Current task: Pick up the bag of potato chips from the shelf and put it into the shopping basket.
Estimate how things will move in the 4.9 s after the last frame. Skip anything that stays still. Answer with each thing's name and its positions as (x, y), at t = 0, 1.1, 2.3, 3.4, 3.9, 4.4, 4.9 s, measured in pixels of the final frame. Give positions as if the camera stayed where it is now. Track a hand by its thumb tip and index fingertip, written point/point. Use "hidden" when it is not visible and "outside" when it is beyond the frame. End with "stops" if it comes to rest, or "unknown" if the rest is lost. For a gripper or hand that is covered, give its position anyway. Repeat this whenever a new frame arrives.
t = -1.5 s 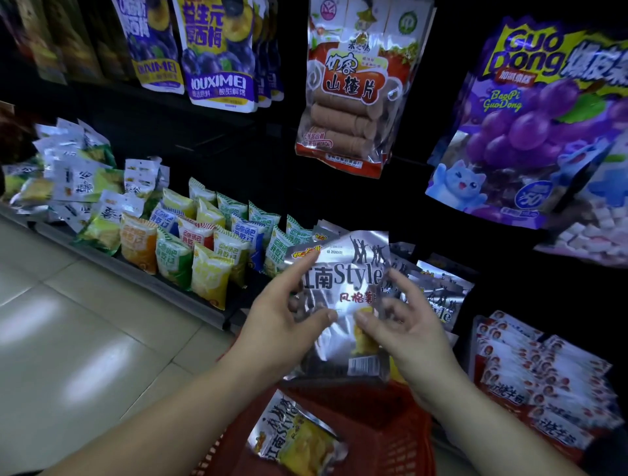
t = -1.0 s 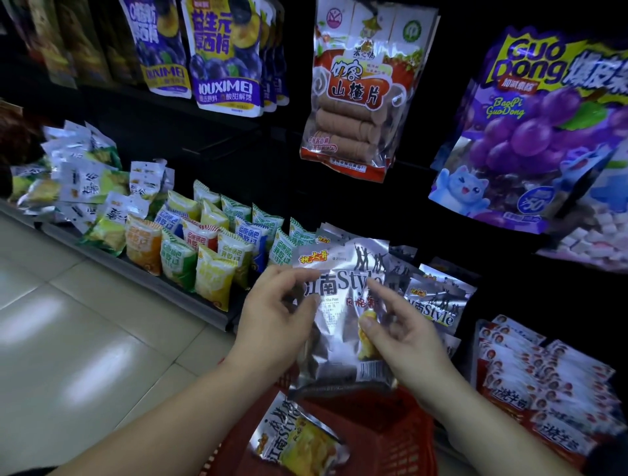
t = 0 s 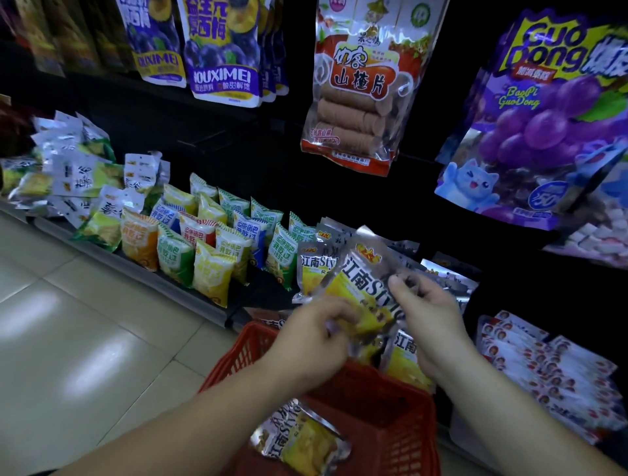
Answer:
silver and yellow potato chip bag: (361, 290) (294, 315) (305, 310) stops
silver and yellow potato chip bag: (316, 273) (316, 273) (309, 269) (381, 320) (390, 319) (404, 293) (369, 268)
left hand: (337, 329)/(361, 324) (293, 324)/(290, 302) (273, 275)/(283, 263) (358, 299)/(344, 263) (368, 304)/(355, 249) (370, 322)/(355, 264) (351, 323)/(345, 258)
right hand: (392, 278)/(384, 285) (303, 305)/(298, 308) (326, 255)/(327, 252) (372, 300)/(411, 256) (393, 297)/(424, 255) (399, 293)/(424, 256) (390, 316)/(401, 275)

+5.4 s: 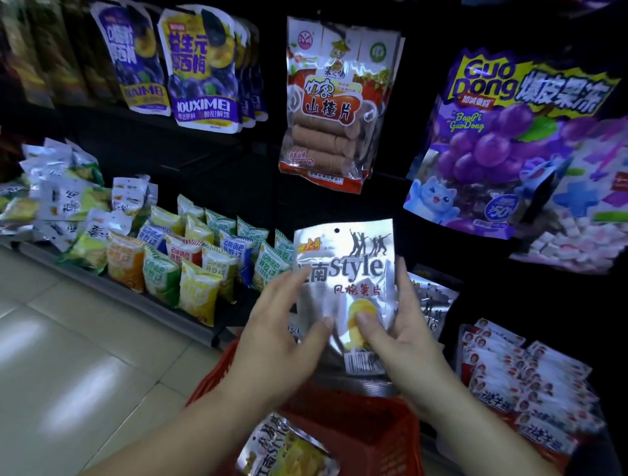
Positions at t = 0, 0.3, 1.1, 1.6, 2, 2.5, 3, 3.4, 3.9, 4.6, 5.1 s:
silver and yellow potato chip bag: (345, 299) (334, 312) (337, 314) (339, 295) (364, 308) (328, 339) (324, 320) (291, 274) (287, 304) (290, 302) hidden
silver and yellow potato chip bag: (312, 261) (312, 261) (312, 261) (312, 261) (312, 261) (312, 261) (312, 261) (312, 261) (312, 261) (310, 267) (301, 269)
left hand: (331, 316)/(320, 268) (329, 323)/(318, 266) (309, 309)/(311, 274) (323, 324)/(321, 286) (364, 394)/(381, 380) (304, 305)/(305, 295) (295, 300)/(306, 281) (265, 276)/(270, 260) (266, 292)/(280, 286) (278, 277)/(288, 266) (305, 257)/(292, 238)
right hand: (357, 315)/(397, 257) (350, 322)/(370, 266) (348, 322)/(357, 284) (342, 362)/(356, 283) (358, 303)/(365, 300) (353, 311)/(369, 276) (356, 291)/(354, 289) (310, 267)/(306, 266) (298, 288)/(295, 290) (326, 253)/(328, 254) (328, 241)/(330, 225)

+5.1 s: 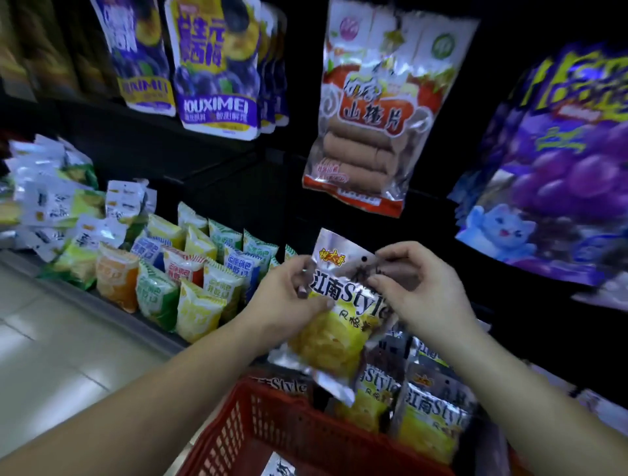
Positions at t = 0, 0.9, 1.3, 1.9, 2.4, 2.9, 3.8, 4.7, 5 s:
silver and yellow potato chip bag: (336, 316) (408, 414) (399, 351) (403, 347) (404, 372) (408, 434) (395, 368) (370, 347) (335, 279)
left hand: (337, 296)/(323, 272) (381, 371)/(382, 323) (382, 387)/(355, 301) (382, 420)/(394, 358) (371, 392)/(369, 364) (383, 405)/(381, 347) (395, 439)/(376, 338) (334, 325)/(333, 293) (281, 296)/(285, 278)
right hand: (370, 280)/(376, 261) (415, 403)/(435, 334) (412, 407)/(446, 326) (409, 413)/(408, 358) (430, 396)/(462, 325) (419, 404)/(423, 361) (419, 420)/(425, 356) (391, 329)/(397, 305) (350, 275)/(363, 258)

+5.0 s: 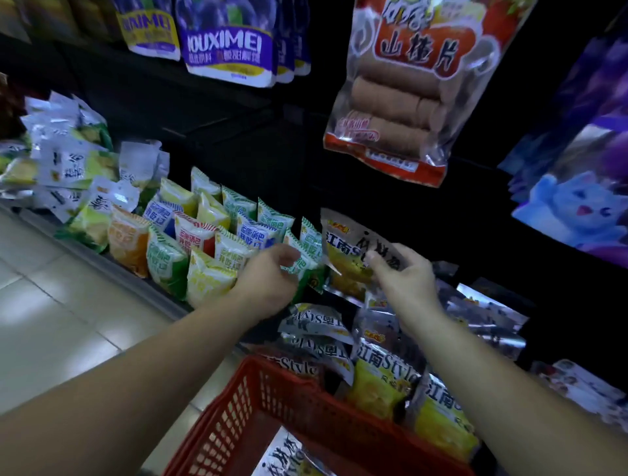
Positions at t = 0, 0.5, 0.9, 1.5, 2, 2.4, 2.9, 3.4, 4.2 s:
silver and yellow potato chip bag: (353, 257) (320, 298) (330, 298) stops
silver and yellow potato chip bag: hidden (353, 263) (348, 264) (350, 251) (341, 289) (420, 423) (425, 441) (426, 440) (425, 338)
left hand: (292, 272)/(298, 253) (295, 292)/(294, 268) (307, 271)/(313, 250) (303, 270)/(312, 253) (341, 278)/(330, 250) (400, 361)/(364, 261) (409, 372)/(408, 304) (367, 342)/(356, 264) (393, 419)/(363, 304)
right hand: (371, 254)/(386, 235) (338, 308)/(334, 303) (361, 256)/(371, 237) (375, 235)/(372, 233) (371, 245)/(367, 240) (427, 378)/(476, 305) (439, 373)/(452, 321) (428, 387)/(461, 314) (440, 410)/(461, 324)

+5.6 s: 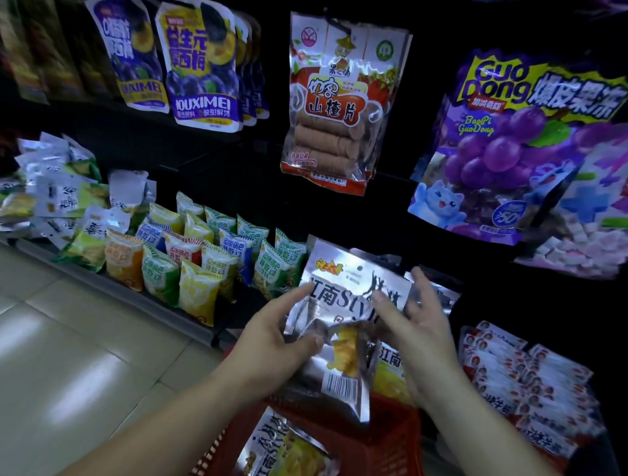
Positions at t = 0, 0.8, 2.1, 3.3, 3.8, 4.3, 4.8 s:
silver and yellow potato chip bag: (341, 326) (309, 248) (311, 280) hidden hidden hidden hidden
silver and yellow potato chip bag: hidden hidden (321, 259) (343, 312) (342, 321) (346, 310) (343, 295)
left hand: (323, 332)/(314, 278) (281, 270)/(284, 255) (300, 268)/(303, 257) (336, 293)/(308, 229) (314, 289)/(311, 253) (309, 295)/(288, 261) (323, 304)/(286, 254)
right hand: (373, 299)/(414, 263) (318, 249)/(319, 249) (328, 255)/(334, 241) (342, 302)/(373, 251) (364, 310)/(388, 260) (356, 320)/(391, 263) (355, 331)/(373, 272)

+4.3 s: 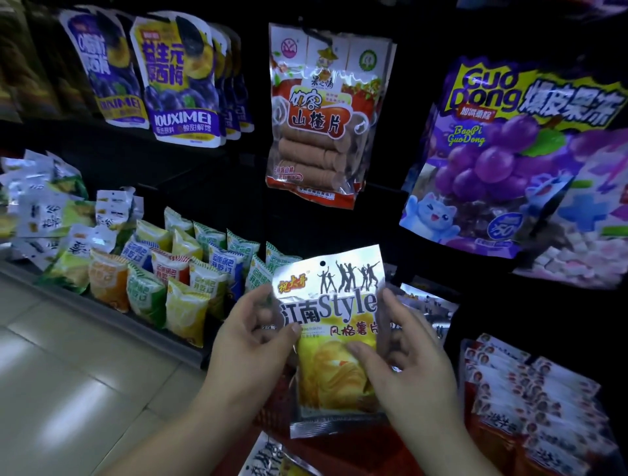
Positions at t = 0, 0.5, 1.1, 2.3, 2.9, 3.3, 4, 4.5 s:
silver and yellow potato chip bag: (336, 339) (331, 323) (333, 307) (324, 371) (313, 366) (325, 357) (287, 287) (302, 272)
left hand: (295, 322)/(273, 285) (311, 333)/(270, 278) (306, 352)/(306, 307) (314, 366)/(310, 307) (305, 348)/(316, 329) (302, 336)/(309, 322) (266, 273)/(270, 277) (279, 291)/(281, 280)
right hand: (346, 351)/(382, 288) (346, 362)/(364, 297) (376, 380)/(358, 305) (353, 344)/(358, 314) (346, 360)/(346, 355) (348, 344)/(374, 287) (312, 280)/(294, 245) (317, 267)/(317, 271)

